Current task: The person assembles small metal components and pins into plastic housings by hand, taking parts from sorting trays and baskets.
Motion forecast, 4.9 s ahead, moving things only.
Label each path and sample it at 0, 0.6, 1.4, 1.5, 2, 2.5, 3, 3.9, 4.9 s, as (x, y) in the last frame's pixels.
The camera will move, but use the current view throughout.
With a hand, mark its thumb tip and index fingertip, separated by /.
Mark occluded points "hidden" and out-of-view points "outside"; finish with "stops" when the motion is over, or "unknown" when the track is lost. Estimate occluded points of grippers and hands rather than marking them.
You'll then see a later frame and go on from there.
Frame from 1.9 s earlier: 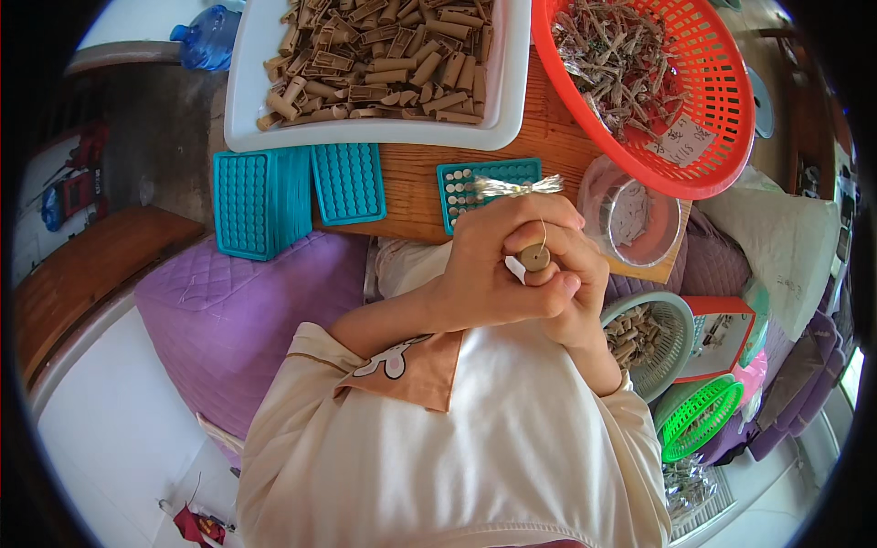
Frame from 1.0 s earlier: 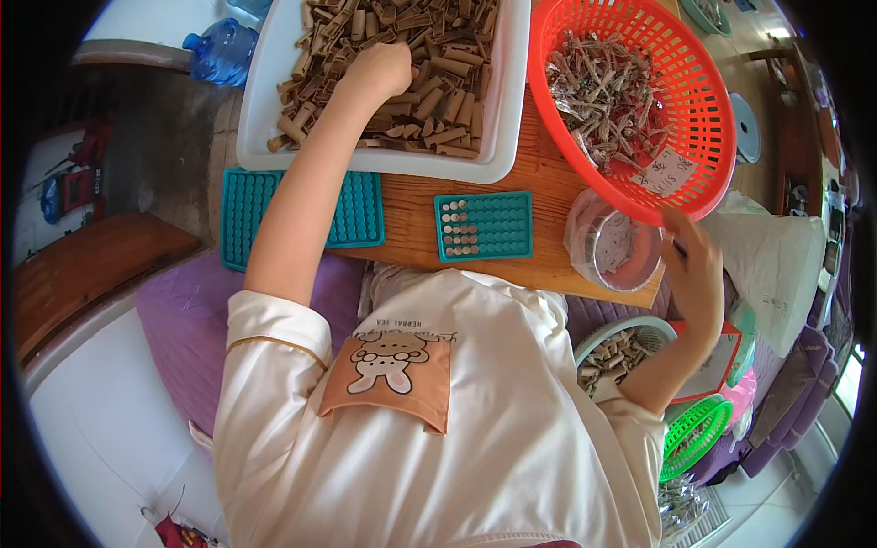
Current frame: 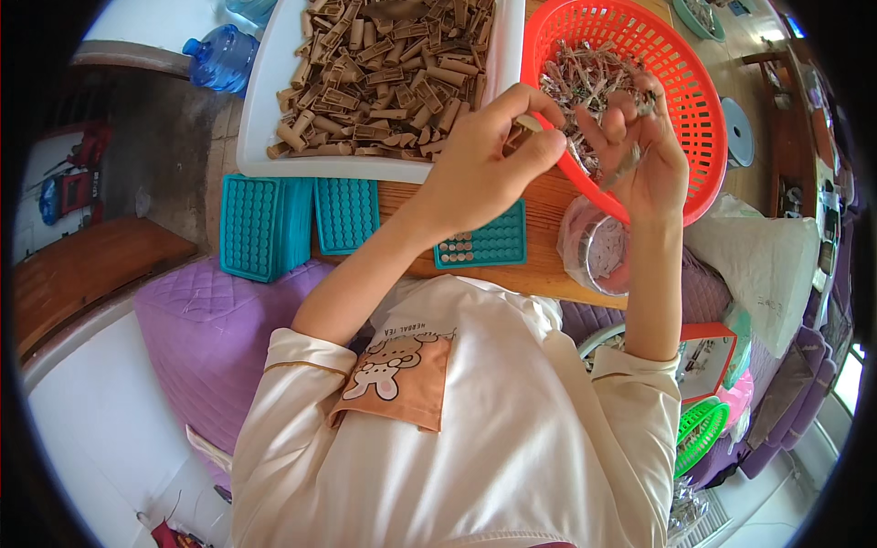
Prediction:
tan plastic housing half: (515, 134) (498, 229) (467, 233) (466, 232) (454, 237) (481, 212) (501, 228) (463, 207) (442, 212)
metal contact module with bundled LED wire: (640, 107) (551, 234) (520, 236) (518, 236) (508, 239) (515, 225) (512, 234) (465, 204) (442, 209)
left hand: (553, 140)/(553, 127) (529, 249)/(538, 215) (516, 258)/(515, 226) (516, 258)/(513, 229) (510, 260)/(497, 232) (474, 220)/(489, 184) (510, 257)/(511, 201) (446, 204)/(462, 164) (442, 212)/(437, 172)
right hand: (652, 114)/(639, 79) (573, 219)/(577, 192) (535, 240)/(541, 220) (534, 240)/(540, 221) (523, 249)/(530, 225) (525, 240)/(532, 232) (524, 247)/(529, 242) (495, 243)/(509, 235) (482, 217)/(488, 195)

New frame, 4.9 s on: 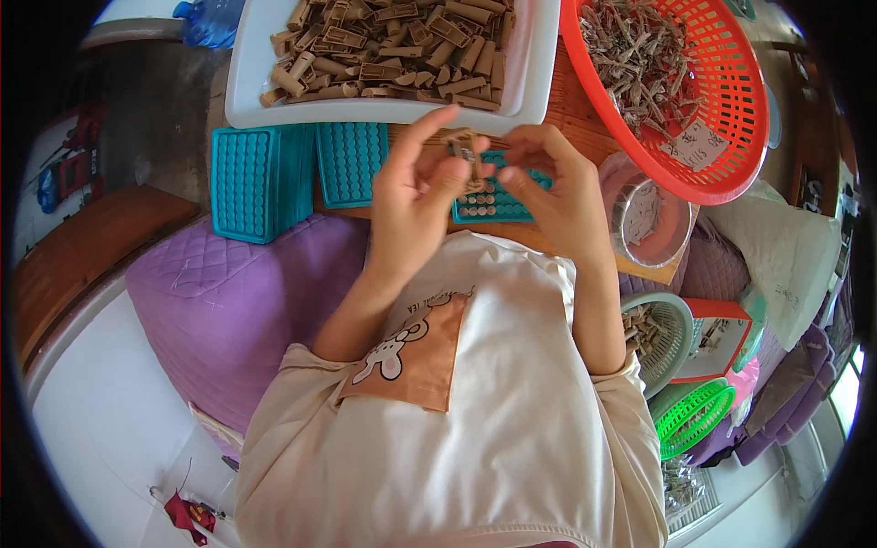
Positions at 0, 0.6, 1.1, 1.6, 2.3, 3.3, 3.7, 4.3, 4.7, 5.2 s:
tan plastic housing half: (466, 162) (445, 190) (452, 205) (444, 209) (433, 208) (475, 221) (486, 246) (464, 218) (445, 202) (420, 144)
metal contact module with bundled LED wire: (466, 159) (446, 188) (453, 199) (445, 205) (434, 204) (471, 232) (488, 246) (466, 215) (447, 193) (417, 137)
tan plastic housing cover half: hidden hidden hidden hidden hidden hidden hidden hidden outside (535, 88)
silver button battery: hidden hidden (471, 208) (446, 203) hidden hidden hidden hidden hidden (418, 138)
left hand: (465, 162)/(459, 115) (439, 182)/(447, 157) (452, 194)/(463, 173) (444, 200)/(458, 180) (438, 199)/(452, 185) (476, 238)/(480, 210) (482, 260)/(503, 247) (464, 228)/(482, 209) (445, 204)/(460, 174) (388, 138)/(408, 95)
right hand: (511, 169)/(519, 145) (497, 192)/(494, 178) (486, 206)/(489, 188) (503, 201)/(504, 179) (504, 210)/(505, 188) (496, 226)/(491, 207) (479, 112)/(468, 83) outside outside (573, 45)/(480, 64)

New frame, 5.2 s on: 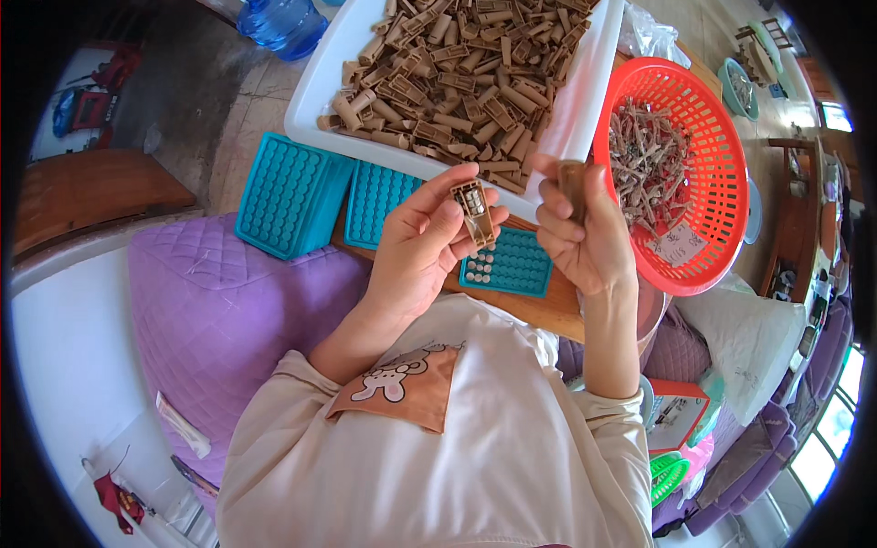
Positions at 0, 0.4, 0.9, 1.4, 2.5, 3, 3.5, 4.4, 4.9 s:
tan plastic housing half: (474, 214) (495, 217) (505, 217) (505, 232) (504, 245) (524, 269) (527, 273) (521, 286) (519, 285)
metal contact module with bundled LED wire: (473, 207) (495, 213) (514, 223) hidden hidden hidden hidden hidden hidden
tan plastic housing cover half: (573, 190) (567, 235) (531, 223) (517, 233) (511, 247) (531, 271) (532, 274) (526, 288) (523, 287)
left hand: (452, 202)/(471, 168) (484, 218)/(490, 172) (510, 240)/(507, 190) (526, 250)/(519, 203) (494, 237)/(521, 224) (516, 254)/(539, 245) (517, 246)/(541, 254) (520, 265)/(540, 264) (519, 266)/(536, 266)
right hand: (609, 163)/(536, 161) (575, 258)/(547, 202) (529, 252)/(536, 216) (509, 253)/(524, 226) (618, 288)/(624, 284) (632, 293)/(634, 287) (625, 296)/(623, 288) (556, 283)/(565, 277) (549, 285)/(553, 277)

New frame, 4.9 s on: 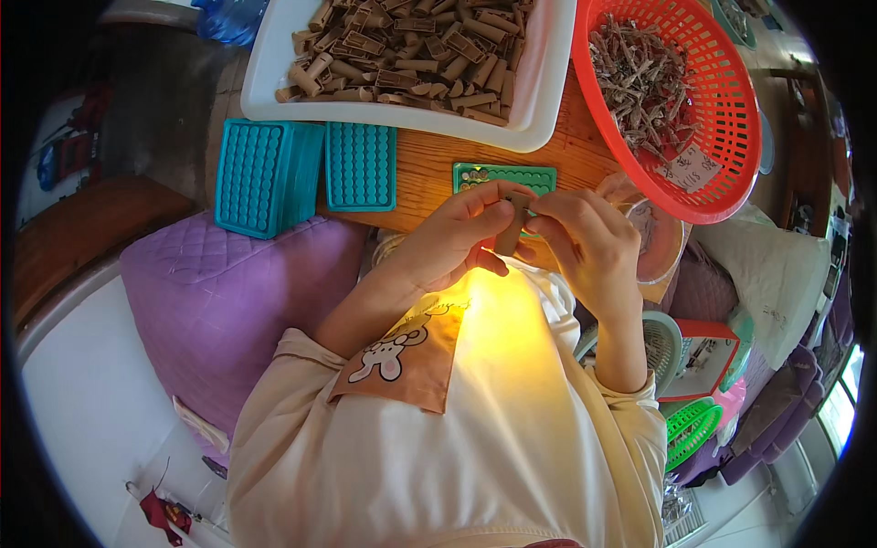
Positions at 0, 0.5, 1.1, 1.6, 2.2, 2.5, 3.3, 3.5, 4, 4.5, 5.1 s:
tan plastic housing half: (511, 223) (523, 229) (542, 240) (547, 244) (546, 243) (554, 223) (603, 282) (578, 281) (602, 267) hidden hidden
tan plastic housing cover half: (517, 225) (529, 231) (550, 239) (554, 242) (554, 242) (564, 223) (609, 287) (584, 284) (612, 267) hidden hidden
small clear plastic pull tab: (530, 214) (548, 220) hidden hidden hidden (576, 237) hidden hidden hidden hidden hidden
left hand: (506, 202)/(530, 201) (524, 206)/(543, 198) (552, 236)/(562, 217) (561, 243)/(573, 222) (557, 232)/(570, 212) (563, 243)/(573, 209) (595, 348)/(609, 224) (604, 312)/(622, 253) (618, 314)/(622, 242) (480, 52)/(488, 36) (489, 30)/(486, 16)
right hand: (544, 219)/(547, 208) (553, 222)/(563, 219) (571, 231)/(579, 231) (564, 240)/(578, 239) (563, 234)/(577, 229) (643, 257)/(636, 229) (603, 313)/(577, 250) (561, 293)/(554, 264) (604, 278)/(591, 249) (631, 340)/(635, 345) (653, 153)/(642, 140)

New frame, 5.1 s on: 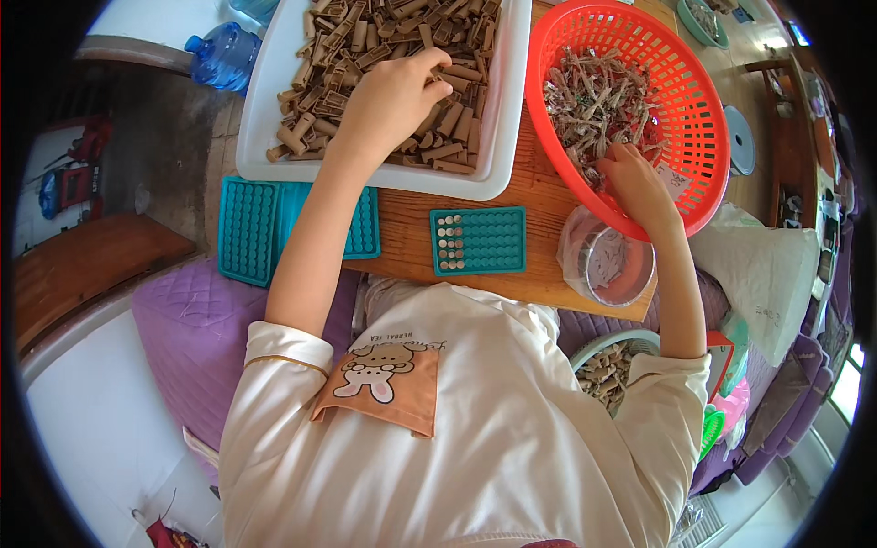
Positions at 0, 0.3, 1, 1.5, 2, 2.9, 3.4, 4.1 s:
tan plastic housing half: hidden (412, 106) (511, 217) (474, 232) (452, 223) (464, 223) (443, 215) (438, 226)
metal contact module with bundled LED wire: hidden (619, 144) (594, 182) (515, 227) (500, 220) (466, 219) (442, 211) (438, 224)
left hand: (445, 86)/(442, 71) (442, 107)/(436, 95) (549, 236)/(560, 193) (516, 250)/(516, 218) (453, 221)/(479, 198) (459, 231)/(467, 188) (425, 207)/(436, 177) (438, 232)/(437, 198)
right hand: (616, 176)/(605, 166) (629, 155)/(624, 143) (597, 192)/(595, 164) (523, 239)/(532, 214) (506, 237)/(518, 218) (491, 252)/(496, 233) (476, 244)/(481, 210) (461, 240)/(462, 202)

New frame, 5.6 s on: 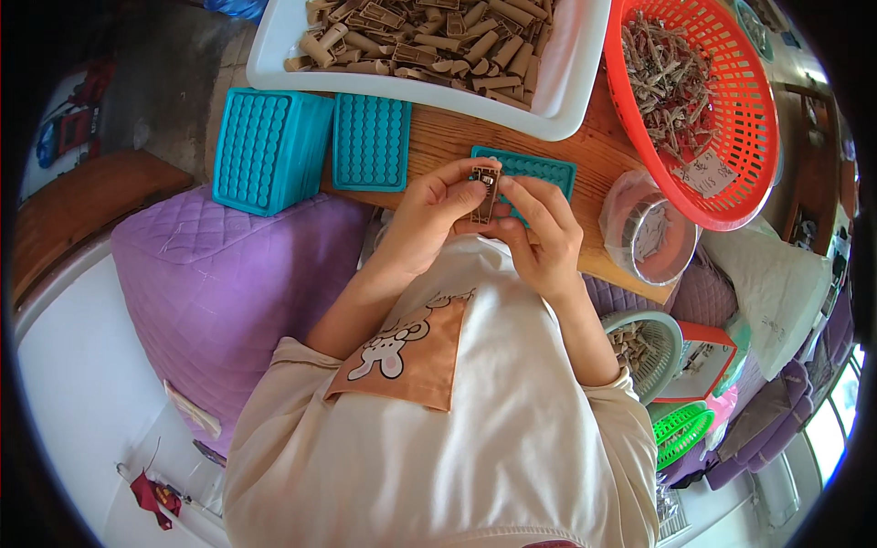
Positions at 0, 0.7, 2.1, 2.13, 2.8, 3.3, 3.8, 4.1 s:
tan plastic housing half: (482, 193) (492, 190) (455, 181) (453, 181) (473, 204) (461, 199) (463, 202) (488, 200)
metal contact module with bundled LED wire: (485, 184) (493, 186) (456, 176) (455, 176) (475, 196) (463, 193) (464, 191) (488, 197)
silver button battery: (488, 179) hidden (459, 171) (457, 171) hidden hidden hidden hidden
left hand: (482, 184)/(496, 166) (493, 194)/(497, 168) (450, 169)/(463, 153) (447, 168)/(461, 153) (475, 200)/(483, 179) (463, 198)/(477, 183) (465, 192)/(477, 181) (489, 206)/(498, 188)
right hand: (502, 216)/(501, 190) (494, 214)/(512, 173) (528, 179)/(531, 157) (525, 181)/(528, 157) (500, 195)/(517, 175) (505, 199)/(508, 182) (514, 189)/(515, 180) (504, 202)/(508, 196)

